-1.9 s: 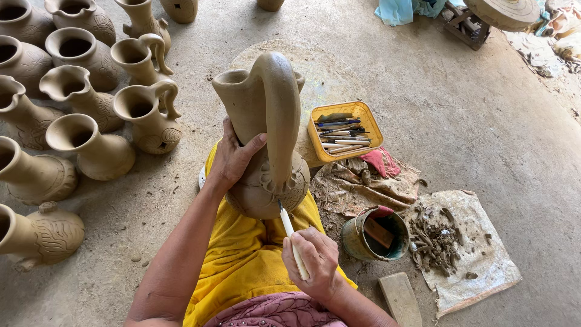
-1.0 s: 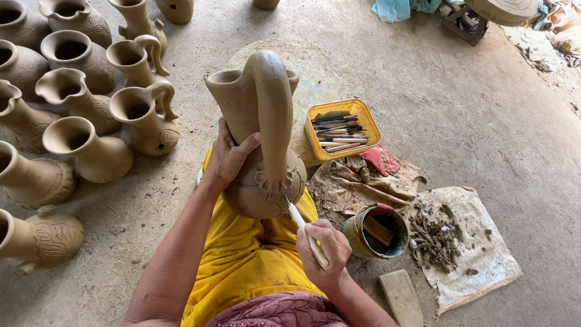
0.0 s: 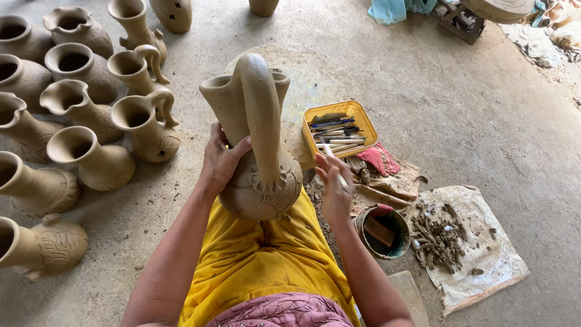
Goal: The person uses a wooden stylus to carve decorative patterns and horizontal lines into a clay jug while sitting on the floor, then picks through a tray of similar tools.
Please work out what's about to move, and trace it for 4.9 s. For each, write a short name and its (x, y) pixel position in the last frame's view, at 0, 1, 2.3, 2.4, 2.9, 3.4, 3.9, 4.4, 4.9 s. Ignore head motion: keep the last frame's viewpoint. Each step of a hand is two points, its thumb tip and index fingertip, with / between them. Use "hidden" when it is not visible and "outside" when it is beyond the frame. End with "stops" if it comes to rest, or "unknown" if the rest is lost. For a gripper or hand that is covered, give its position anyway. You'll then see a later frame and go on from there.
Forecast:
clay jug with large looped handle: (253, 142) (271, 156) (263, 150) (263, 152) (266, 149) (269, 144) (266, 145) stops
pale wooden carving stylus: (335, 166) (329, 171) (307, 120) (306, 116) (308, 115) (311, 114) (313, 105) (316, 133) (345, 217)
left hand: (255, 140)/(233, 126) (242, 125)/(264, 105) (245, 127)/(258, 124) (233, 121)/(246, 119) (313, 195)/(262, 143) (298, 134)/(240, 111) (281, 124)/(221, 93) (285, 131)/(214, 88) (286, 131)/(218, 82)
right hand: (334, 166)/(326, 158) (324, 174)/(326, 163) (276, 136)/(291, 112) (277, 134)/(290, 113) (274, 140)/(289, 117) (278, 142)/(296, 116) (272, 132)/(296, 106) (289, 157)/(315, 117) (327, 231)/(333, 214)

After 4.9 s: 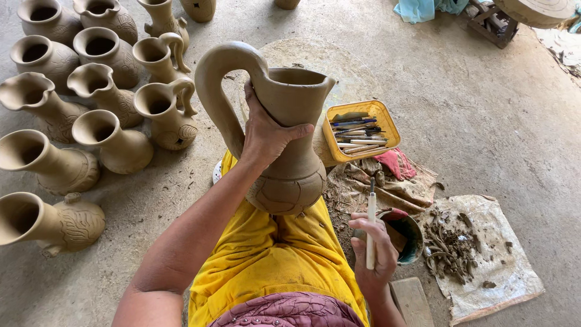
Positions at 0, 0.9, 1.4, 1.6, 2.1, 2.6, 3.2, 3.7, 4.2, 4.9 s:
pale wooden carving stylus: (371, 225) (332, 257) (317, 255) (320, 253) (324, 242) (311, 250) (310, 245) stops
left hand: (314, 132)/(246, 77) (301, 123)/(233, 74) (304, 124)/(236, 77) stops
right hand: (351, 237)/(358, 221) (319, 250)/(326, 239) (308, 250)/(315, 242) (307, 249)/(315, 241) (315, 240)/(321, 229) (304, 248)/(310, 236) (302, 242)/(308, 230) stops

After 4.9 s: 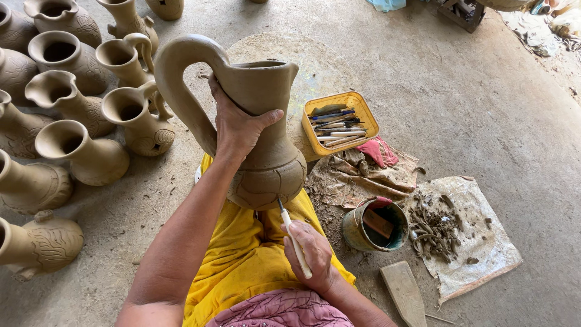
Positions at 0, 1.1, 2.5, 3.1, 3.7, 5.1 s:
right hand: (286, 238)/(292, 224) (290, 235)/(295, 224) (292, 245)/(294, 233) (295, 244)/(297, 234) (292, 245)/(293, 234) (291, 246)/(292, 239)

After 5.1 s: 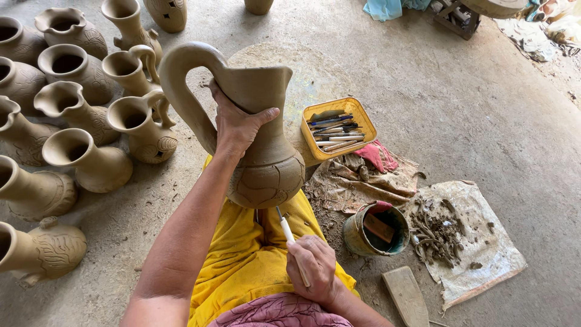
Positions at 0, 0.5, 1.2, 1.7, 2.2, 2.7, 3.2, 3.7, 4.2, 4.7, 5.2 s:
pale wooden carving stylus: (292, 246) (289, 245) (288, 242) (293, 242) (296, 240) (296, 240) (302, 235) (300, 231) (299, 233) (294, 234) (296, 237)
right hand: (289, 246)/(290, 238) (285, 249)/(287, 240) (284, 247)/(285, 240) (289, 247)/(291, 241) (292, 245)/(295, 240) (292, 243)/(296, 239) (297, 240)/(300, 235) (297, 235)/(299, 229) (294, 237)/(297, 232) stops

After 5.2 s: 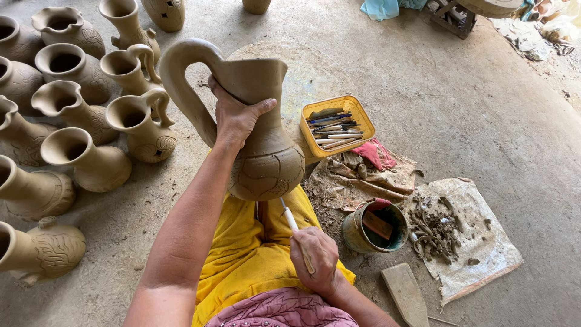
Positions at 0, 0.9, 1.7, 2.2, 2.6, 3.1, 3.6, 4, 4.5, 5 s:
pale wooden carving stylus: (296, 234) (295, 234) (288, 231) (286, 232) (284, 235) (279, 232) (272, 235) (270, 238) stops
right hand: (292, 237)/(295, 231) (290, 240)/(294, 234) (282, 237)/(286, 231) (280, 238)/(283, 231) (278, 243)/(281, 235) (271, 240)/(275, 229) (263, 243)/(267, 230) (263, 248)/(265, 235) (264, 252)/(267, 239) (269, 249)/(271, 238)

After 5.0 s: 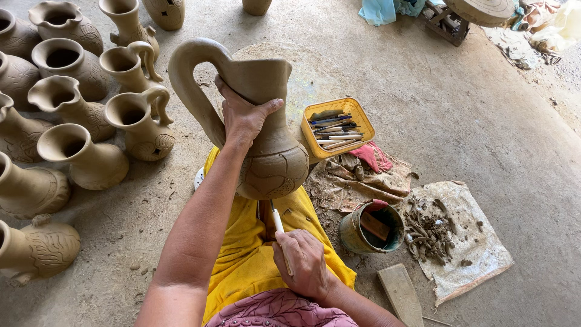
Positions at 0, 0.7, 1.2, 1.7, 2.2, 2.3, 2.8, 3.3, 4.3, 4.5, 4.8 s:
pale wooden carving stylus: (281, 236) (284, 231) (282, 231) (287, 229) (292, 230) (294, 233) (296, 235) (291, 234) (277, 232) stops
right hand: (275, 246)/(278, 235) (278, 239)/(281, 229) (277, 240)/(279, 231) (283, 237)/(285, 228) (288, 239)/(291, 231) (289, 240)/(293, 233) (292, 238)/(295, 234) (286, 241)/(289, 233) (271, 243)/(271, 229) stops

